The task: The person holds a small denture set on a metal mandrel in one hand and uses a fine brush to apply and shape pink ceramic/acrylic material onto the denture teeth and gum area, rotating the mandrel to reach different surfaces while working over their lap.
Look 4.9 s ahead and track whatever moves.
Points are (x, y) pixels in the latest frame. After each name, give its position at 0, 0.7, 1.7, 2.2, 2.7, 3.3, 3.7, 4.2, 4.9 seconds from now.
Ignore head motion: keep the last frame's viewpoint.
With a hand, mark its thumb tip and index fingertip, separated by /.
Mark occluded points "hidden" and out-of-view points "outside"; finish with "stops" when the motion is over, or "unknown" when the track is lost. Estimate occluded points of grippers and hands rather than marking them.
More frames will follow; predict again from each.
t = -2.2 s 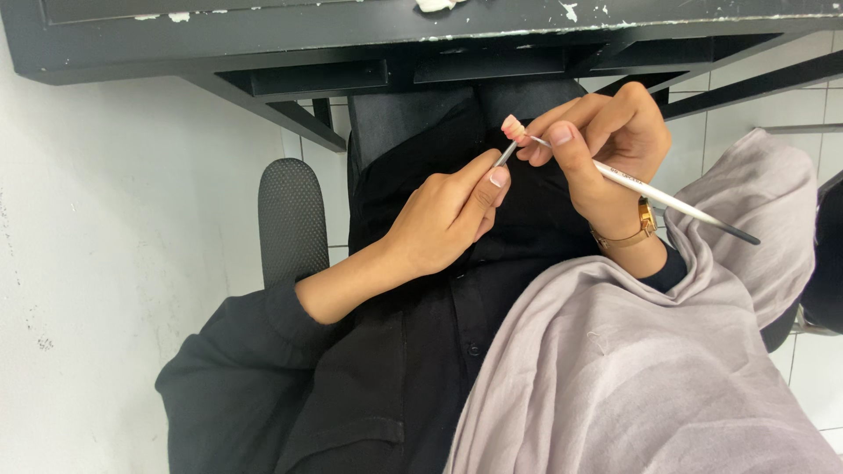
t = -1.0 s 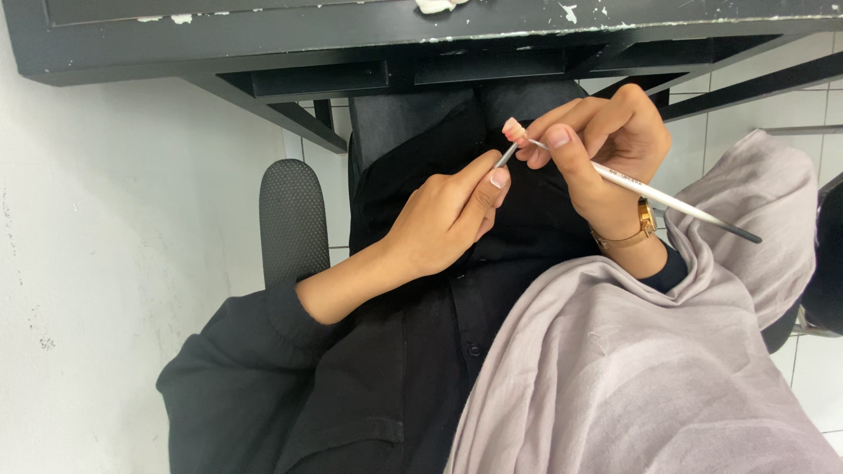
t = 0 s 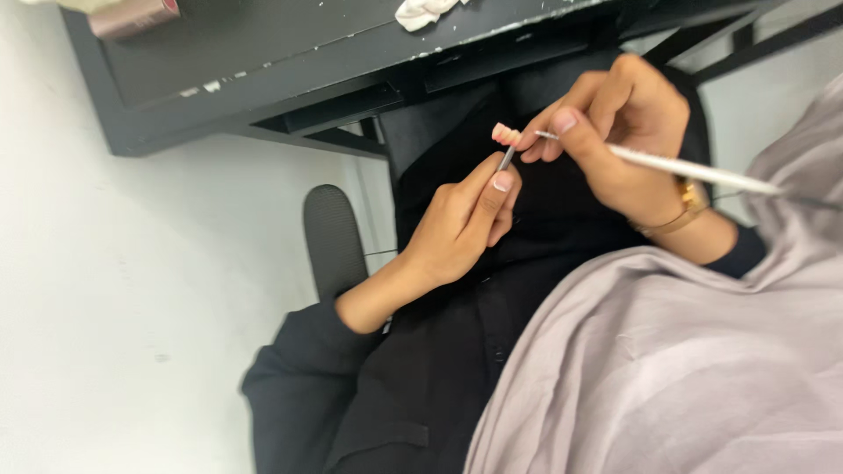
small denture on metal holder: (507, 136) (474, 128) (490, 113) (493, 103) stops
fine white-handled brush: (678, 167) (636, 119) (674, 114) (677, 116) (665, 99) (667, 97) (671, 94) (668, 103) (666, 101)
left hand: (505, 172)/(510, 197) (484, 160)/(483, 194) (503, 148)/(500, 186) (503, 143)/(502, 185) stops
right hand: (562, 106)/(596, 123) (540, 91)/(577, 122) (550, 94)/(590, 114) (576, 100)/(587, 111) (576, 79)/(569, 101) (582, 76)/(570, 92) (580, 71)/(572, 95) (575, 82)/(567, 102) (575, 80)/(568, 99)

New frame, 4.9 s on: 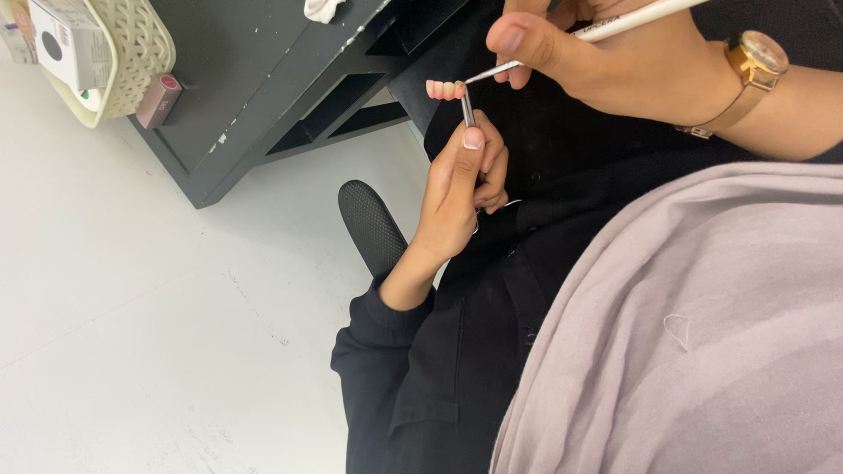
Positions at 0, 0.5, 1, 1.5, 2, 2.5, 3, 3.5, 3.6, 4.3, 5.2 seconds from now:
small denture on metal holder: (448, 91) (459, 79) (490, 45) (504, 11) (512, 7) stops
fine white-handled brush: (635, 18) (661, 4) outside outside outside outside outside outside outside outside outside
left hand: (467, 130)/(485, 167) (476, 123)/(496, 158) (499, 101)/(529, 135) (508, 81)/(551, 112) (516, 79)/(559, 107) (517, 81)/(564, 100) (516, 79)/(563, 104) stops
right hand: (508, 43)/(518, 57) (532, 36)/(545, 40) outside outside (615, 15)/outside (610, 4)/outside (609, 9)/outside (612, 1)/outside outside outside outside

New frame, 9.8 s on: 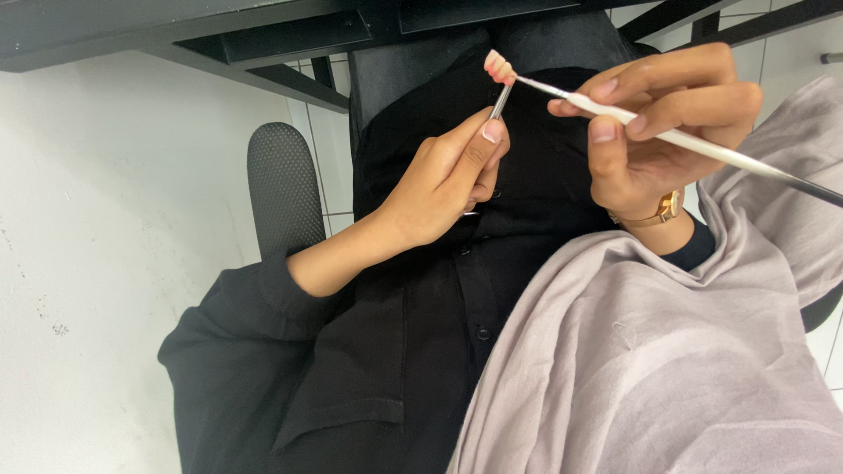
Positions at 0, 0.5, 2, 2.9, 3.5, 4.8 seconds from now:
small denture on metal holder: (501, 68) (501, 67) (504, 75) (509, 79) (512, 77) (516, 77)
fine white-handled brush: (677, 137) (677, 138) (688, 131) (688, 133) (691, 130) (696, 130)
right hand: (606, 110)/(644, 103) (604, 111)/(642, 103) (642, 126)/(689, 99) (625, 124)/(673, 99) (628, 122)/(678, 97) (636, 123)/(687, 95)

